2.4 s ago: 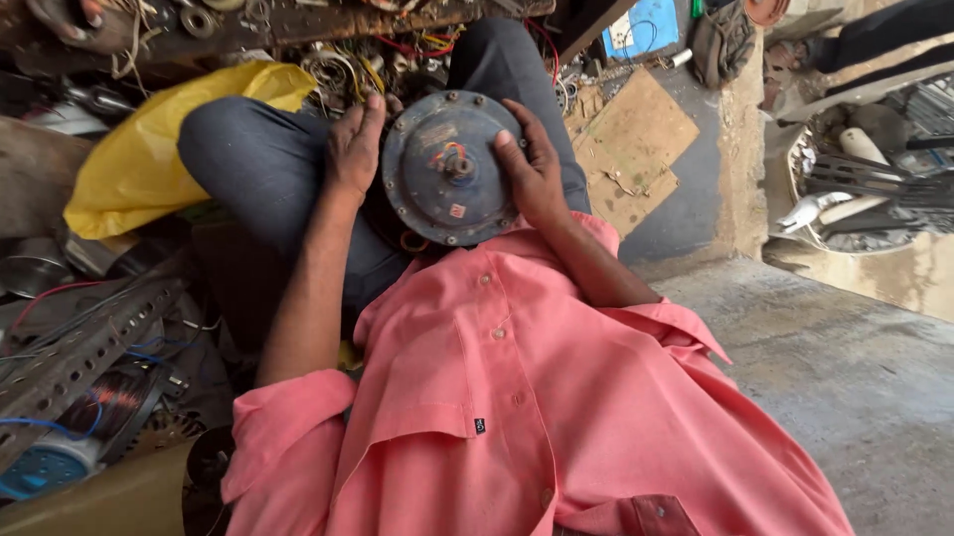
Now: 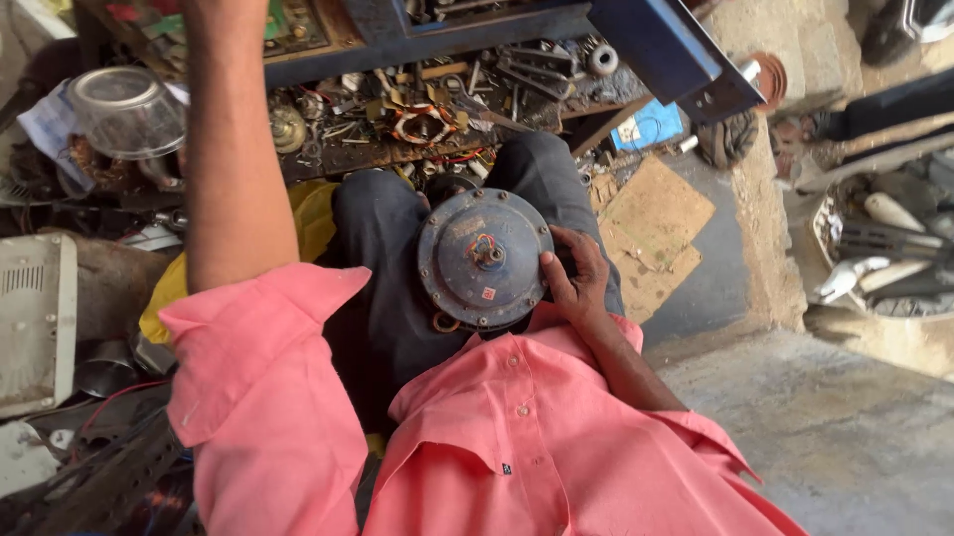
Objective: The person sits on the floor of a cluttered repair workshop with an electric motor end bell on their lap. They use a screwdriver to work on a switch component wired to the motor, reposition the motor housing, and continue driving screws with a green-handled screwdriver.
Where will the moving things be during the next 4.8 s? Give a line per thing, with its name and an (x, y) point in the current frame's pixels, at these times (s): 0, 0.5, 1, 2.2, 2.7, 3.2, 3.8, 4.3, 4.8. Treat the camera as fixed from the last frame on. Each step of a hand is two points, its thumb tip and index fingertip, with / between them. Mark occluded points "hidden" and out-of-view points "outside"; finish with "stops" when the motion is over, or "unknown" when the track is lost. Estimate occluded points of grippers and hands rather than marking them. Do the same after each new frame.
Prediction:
round blue-grey motor housing: (484, 258) (486, 251) (488, 249) (480, 258) (472, 259) (470, 260) stops
green-handled screwdriver: hidden hidden hidden (741, 81) (741, 81) (741, 81) (741, 81) (793, 74) (832, 167)
right hand: (546, 254)/(553, 230) (533, 261)/(545, 234) (675, 204)/(659, 188) (823, 112)/(759, 127) unknown

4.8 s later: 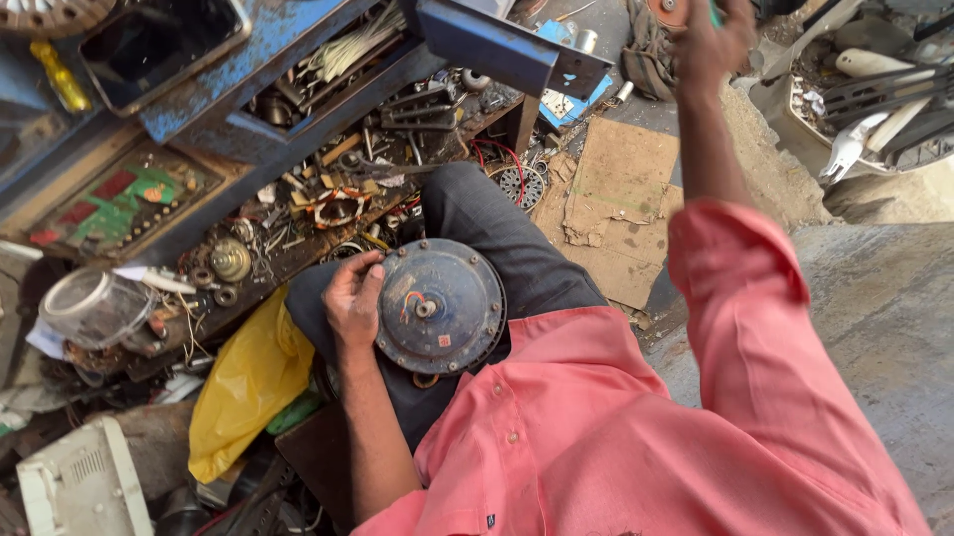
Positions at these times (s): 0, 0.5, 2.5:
round blue-grey motor housing: (437, 305) (453, 285) (505, 254)
green-handled screwdriver: (735, 81) (821, 164) (566, 215)

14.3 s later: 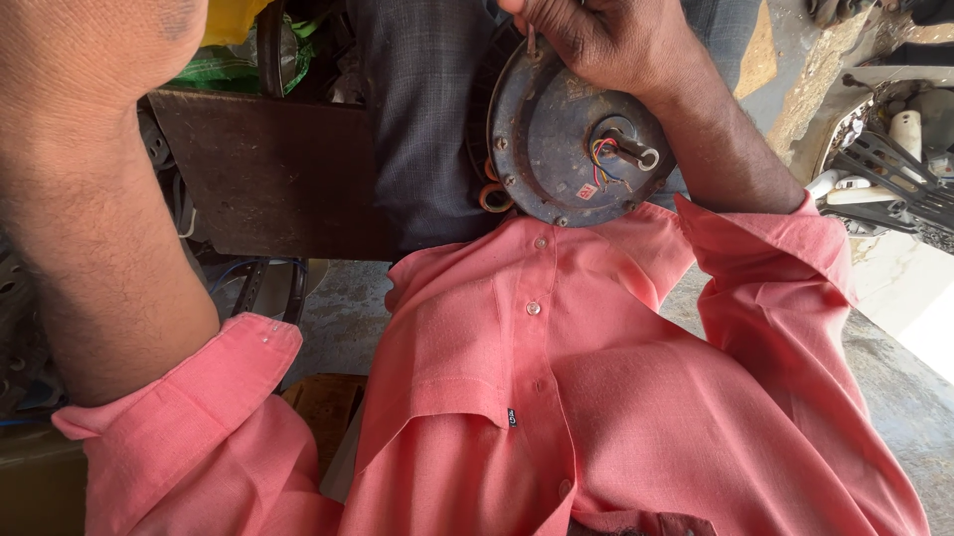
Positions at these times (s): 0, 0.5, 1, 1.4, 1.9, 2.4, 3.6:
green-handled screwdriver: (531, 33) outside outside outside outside (517, 14) (552, 55)
steel rod tool: hidden hidden (234, 11) (331, 124) hidden hidden hidden
right hand: (527, 3)/(517, 10) (506, 0)/(521, 15) unknown

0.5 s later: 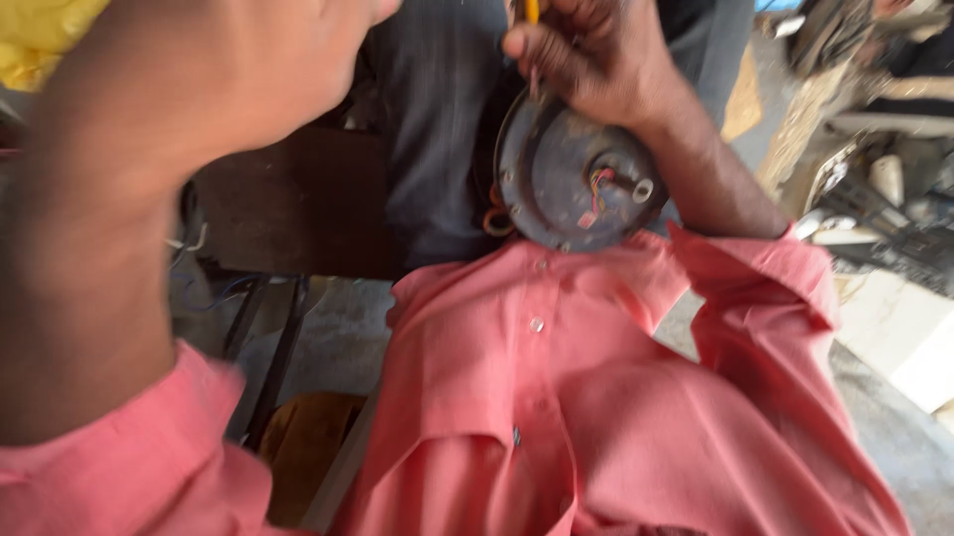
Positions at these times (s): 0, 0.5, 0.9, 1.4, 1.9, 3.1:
green-handled screwdriver: (531, 15) (547, 18) (562, 21) (509, 27) (523, 57) (555, 93)
steel rod tool: hidden (259, 43) (340, 149) hidden hidden hidden
left hand: (169, 1)/outside (239, 103)/(238, 88) (305, 187)/(310, 170) (297, 150)/(293, 126) (547, 83)/(567, 63) (551, 63)/outside

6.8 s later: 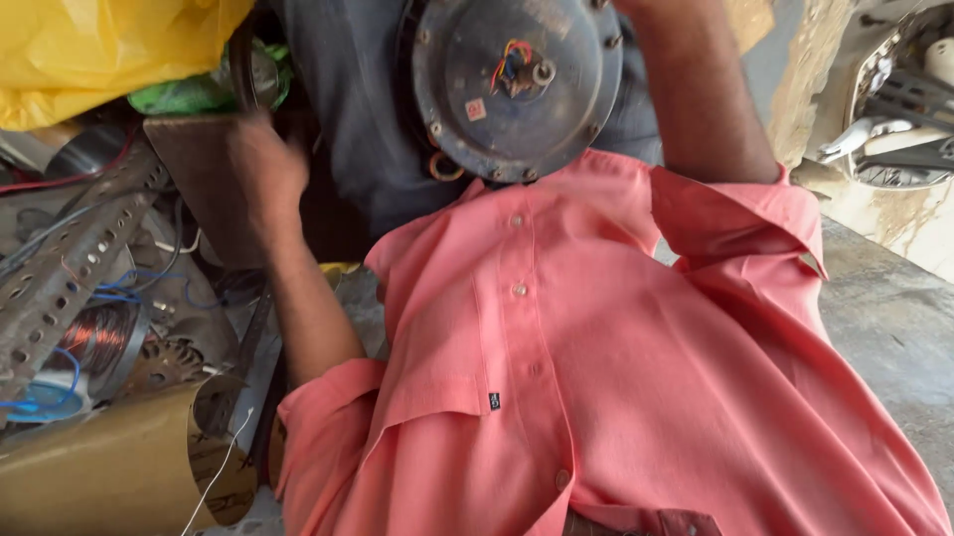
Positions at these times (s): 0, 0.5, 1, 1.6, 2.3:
green-handled screwdriver: hidden outside (606, 2) outside outside
steel rod tool: hidden (171, 37) (423, 24) (273, 51) (252, 36)
left hand: (288, 119)/(278, 106) (244, 73)/(249, 71) (426, 49)/(421, 36) (292, 56)/(302, 24) (289, 58)/(283, 20)

